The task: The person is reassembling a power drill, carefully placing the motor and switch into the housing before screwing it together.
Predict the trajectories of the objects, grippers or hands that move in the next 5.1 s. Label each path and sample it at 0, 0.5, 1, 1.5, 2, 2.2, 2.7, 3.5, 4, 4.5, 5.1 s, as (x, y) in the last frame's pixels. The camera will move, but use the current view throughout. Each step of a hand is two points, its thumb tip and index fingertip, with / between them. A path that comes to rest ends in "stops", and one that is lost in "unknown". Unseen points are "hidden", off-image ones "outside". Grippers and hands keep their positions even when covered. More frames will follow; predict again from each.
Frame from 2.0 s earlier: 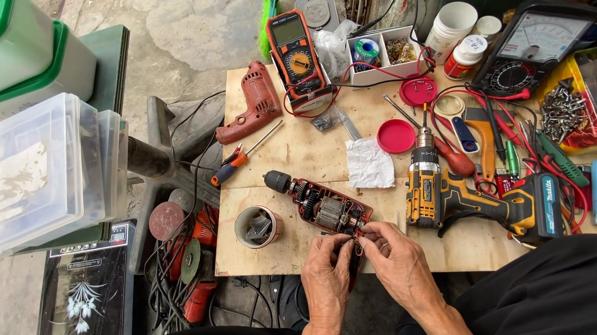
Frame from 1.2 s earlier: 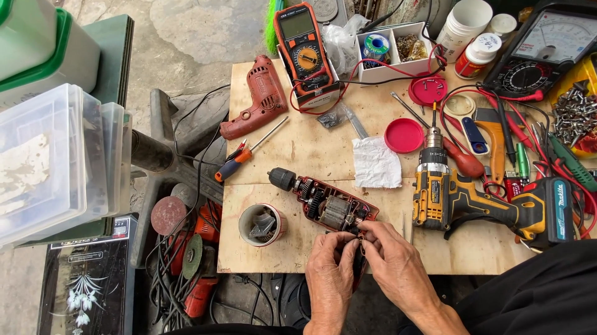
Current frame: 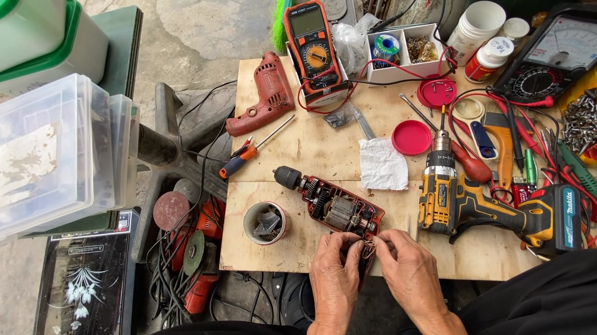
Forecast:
left hand: (360, 244)/(358, 242) (360, 244)/(358, 242) (360, 244)/(358, 241) (360, 244)/(358, 242) (361, 243)/(359, 242) (356, 244)/(359, 240) (361, 256)/(358, 240) (367, 255)/(359, 239) (366, 257)/(359, 240) (365, 257)/(354, 233) (355, 233)/(343, 242)
right hand: (375, 243)/(379, 244) (376, 236)/(381, 250) (373, 239)/(376, 239) (376, 242)/(377, 243) (377, 246)/(375, 243) (375, 245)/(375, 245) (383, 246)/(378, 243) (380, 248)/(375, 246) (377, 246)/(373, 251) (378, 245)/(373, 251) (363, 231)/(377, 252)

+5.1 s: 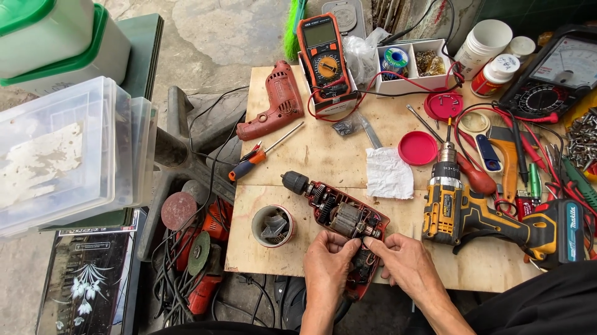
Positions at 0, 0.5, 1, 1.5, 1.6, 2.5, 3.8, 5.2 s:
left hand: (359, 239)/(347, 248) (357, 240)/(347, 248) (358, 240)/(348, 247) (357, 239)/(347, 247) (357, 239)/(346, 247) (348, 243)/(345, 246) (319, 228)/(309, 221) (306, 172)/(291, 181)
right hand: (367, 238)/(380, 260) (366, 238)/(380, 259) (380, 227)/(384, 223) (371, 220)/(371, 222) (371, 220)/(371, 225) (377, 240)/(376, 238) (368, 242)/(375, 221) (367, 247)/(373, 226)

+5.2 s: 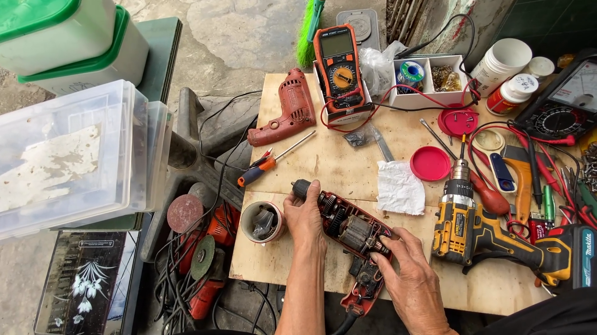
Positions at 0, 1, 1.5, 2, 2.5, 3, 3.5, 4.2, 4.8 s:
left hand: (316, 182)/(299, 190) (338, 212)/(309, 213) (355, 226)/(326, 221) (341, 225)/(327, 222) (346, 225)/(325, 220) (328, 223)/(323, 220) (339, 214)/(320, 217) (341, 211)/(331, 222) (336, 220)/(321, 217)
right hand: (374, 261)/(381, 240) (374, 260)/(381, 240) (375, 258)/(382, 238) (355, 247)/(365, 216) (356, 243)/(360, 217) (385, 259)/(391, 233) (380, 266)/(388, 242) (374, 259)/(382, 239) (375, 259)/(382, 240)

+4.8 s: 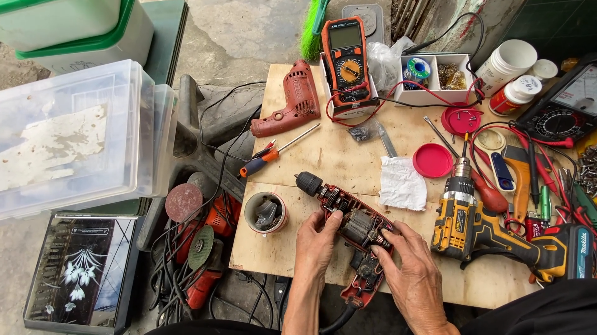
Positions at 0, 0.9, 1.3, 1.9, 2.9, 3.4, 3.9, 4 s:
left hand: (339, 212)/(322, 209) (342, 201)/(327, 210) (342, 204)/(332, 216) (356, 271)/(346, 260) (359, 269)/(351, 260) (360, 270)/(350, 259) (375, 259)/(353, 257) (376, 258)/(353, 256)
right hand: (375, 252)/(383, 233) (373, 253)/(382, 231) (373, 253)/(381, 231) (383, 273)/(384, 271) (377, 279)/(378, 275) (379, 278)/(381, 275) (377, 278)/(379, 270) (378, 278)/(380, 269)

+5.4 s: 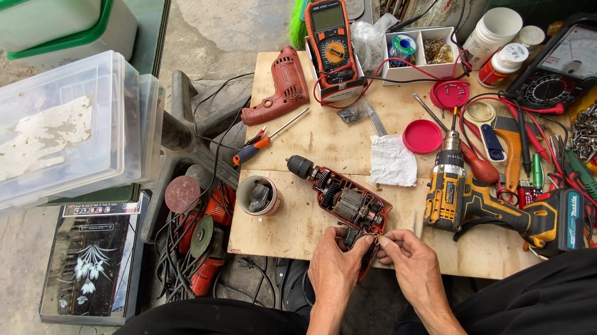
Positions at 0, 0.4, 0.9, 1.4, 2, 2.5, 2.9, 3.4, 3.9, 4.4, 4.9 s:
right hand: (381, 241)/(380, 244) (382, 242)/(380, 245) (381, 242)/(380, 246) (387, 241)/(380, 242) (385, 245)/(382, 243) (385, 246)/(383, 239) (383, 247)/(380, 245) (380, 243)/(379, 244) (379, 240)/(377, 244) (377, 238)/(377, 231) (371, 254)/(378, 231)

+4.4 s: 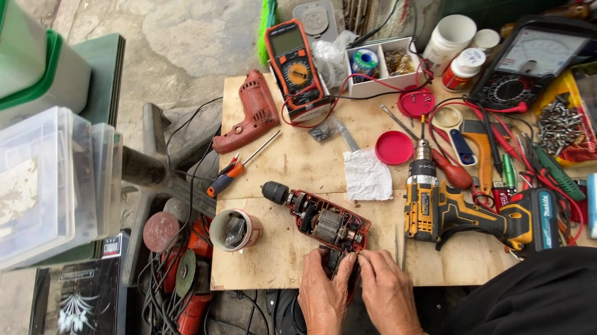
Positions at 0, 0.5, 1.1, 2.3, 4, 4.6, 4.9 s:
red drill housing cover: (255, 115) (255, 115) (255, 115) (255, 115) (254, 120) (353, 280) (339, 259)
left hand: (351, 255)/(329, 256) (356, 256)/(331, 253) (356, 255)/(332, 255) (365, 245)/(342, 250) (242, 178)/(228, 156) (321, 303)/(321, 299) (317, 302)/(315, 270)
right hand: (360, 260)/(360, 253) (357, 277)/(361, 252) (358, 286)/(362, 256) (376, 267)/(374, 243) (401, 214)/(393, 196) (376, 265)/(391, 241) (358, 254)/(370, 226)

